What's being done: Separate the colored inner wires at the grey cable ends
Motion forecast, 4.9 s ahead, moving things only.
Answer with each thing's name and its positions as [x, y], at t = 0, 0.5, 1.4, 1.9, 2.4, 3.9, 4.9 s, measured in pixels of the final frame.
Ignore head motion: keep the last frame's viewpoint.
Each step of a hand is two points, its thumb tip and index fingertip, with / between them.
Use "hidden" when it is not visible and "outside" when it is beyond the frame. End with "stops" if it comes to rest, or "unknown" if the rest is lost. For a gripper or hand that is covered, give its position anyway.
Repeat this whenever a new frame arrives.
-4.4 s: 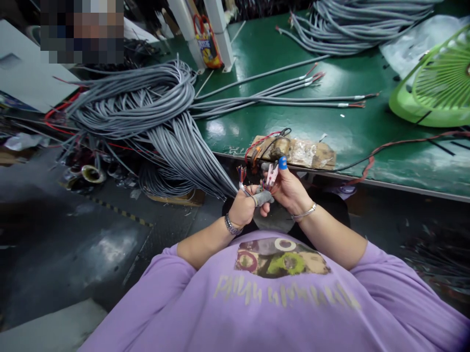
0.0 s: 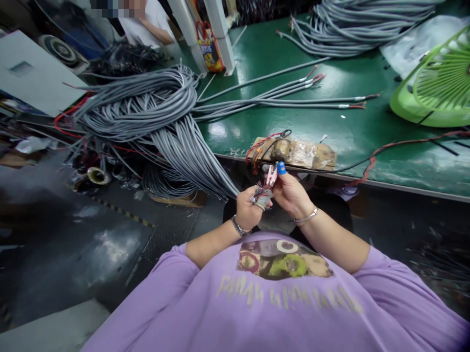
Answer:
grey cables with colored inner wires: [256, 196] [249, 197] [250, 192] [250, 201] [248, 205] [255, 207] [252, 202]
left hand: [271, 194]/[268, 198] [267, 197]/[266, 206] [272, 193]/[269, 202] [271, 208]/[265, 213] [265, 208]/[264, 207] [269, 215]/[263, 211] [269, 202]/[266, 210]
right hand: [278, 160]/[270, 172] [281, 161]/[270, 173] [287, 160]/[267, 176] [267, 209]/[258, 196] [270, 199]/[270, 199] [265, 204]/[267, 200] [268, 198]/[271, 198]

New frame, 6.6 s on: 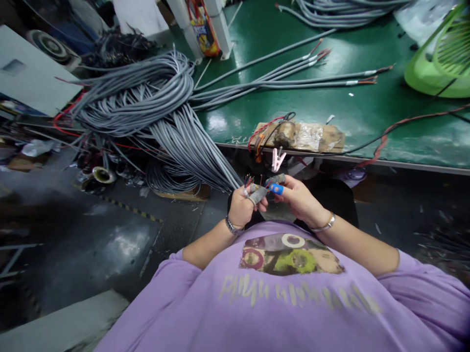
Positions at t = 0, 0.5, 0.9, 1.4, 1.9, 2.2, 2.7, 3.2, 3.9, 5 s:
grey cables with colored inner wires: [251, 192] [250, 191] [253, 191] [250, 191] [252, 184] [255, 182] [257, 186] [255, 183] stops
left hand: [266, 189]/[263, 199] [263, 187]/[261, 195] [268, 189]/[263, 198] [264, 186]/[260, 197] [271, 183]/[266, 193] [275, 182]/[268, 191] [275, 186]/[269, 196] [274, 177]/[269, 187] [272, 181]/[268, 192] [272, 176]/[268, 187]
right hand: [270, 187]/[271, 185] [268, 188]/[273, 189] [272, 184]/[273, 185] [276, 181]/[275, 184] [286, 152]/[279, 165] [290, 141]/[272, 161] [295, 141]/[270, 161] [286, 141]/[273, 160] [296, 143]/[271, 162] [282, 142]/[272, 158]

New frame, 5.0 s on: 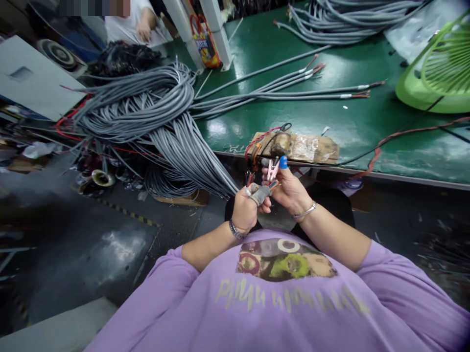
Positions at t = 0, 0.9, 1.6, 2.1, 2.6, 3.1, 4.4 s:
grey cables with colored inner wires: [252, 192] [251, 192] [249, 197] [251, 194] [251, 194] [254, 201] [249, 195]
left hand: [268, 186]/[265, 196] [267, 187]/[263, 194] [264, 194]/[262, 200] [267, 187]/[263, 195] [267, 190]/[263, 197] [271, 200]/[265, 205] [267, 191]/[261, 200]
right hand: [279, 152]/[269, 167] [282, 154]/[265, 169] [283, 153]/[271, 168] [280, 153]/[267, 168] [287, 154]/[269, 171] [269, 195]/[270, 194] [283, 160]/[273, 175]

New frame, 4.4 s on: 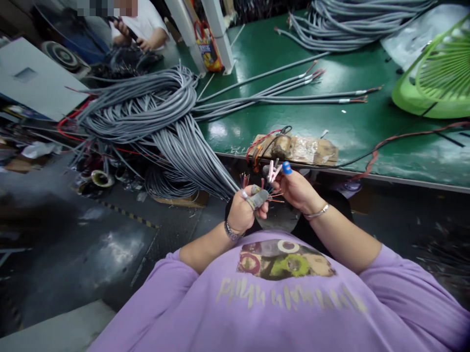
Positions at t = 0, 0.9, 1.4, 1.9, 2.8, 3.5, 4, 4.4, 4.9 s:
grey cables with colored inner wires: [250, 196] [252, 196] [252, 194] [252, 195] [252, 194] [259, 205] [253, 198] [247, 197] [248, 195]
left hand: [268, 191]/[262, 200] [270, 193]/[264, 203] [268, 187]/[264, 197] [269, 189]/[263, 199] [267, 188]/[264, 197] [279, 207]/[270, 211] [269, 196]/[265, 206] [262, 192]/[259, 198] [264, 188]/[261, 195]
right hand: [284, 162]/[274, 176] [291, 154]/[271, 170] [286, 158]/[269, 174] [289, 153]/[269, 171] [284, 153]/[271, 167] [267, 195]/[270, 198] [272, 194]/[272, 193] [267, 191]/[271, 193] [284, 165]/[274, 179]

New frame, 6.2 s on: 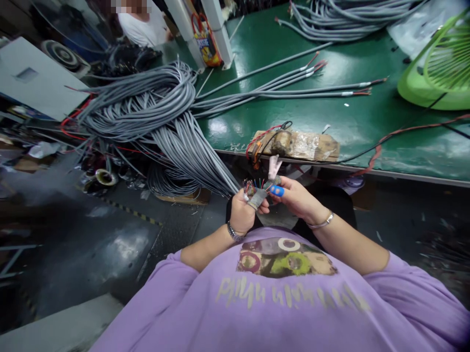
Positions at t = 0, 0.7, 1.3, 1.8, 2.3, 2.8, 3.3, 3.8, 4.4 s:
left hand: [264, 190]/[261, 198] [267, 186]/[262, 194] [270, 184]/[265, 192] [267, 187]/[263, 193] [272, 195]/[267, 201] [263, 188]/[262, 197] [272, 183]/[268, 192] [269, 187]/[266, 196] [269, 180]/[265, 188]
right hand: [273, 190]/[271, 190] [286, 162]/[275, 175] [285, 153]/[270, 168] [285, 157]/[270, 173] [264, 189]/[268, 190] [267, 187]/[273, 191] [282, 151]/[271, 168] [287, 148]/[269, 169] [282, 157]/[262, 173]

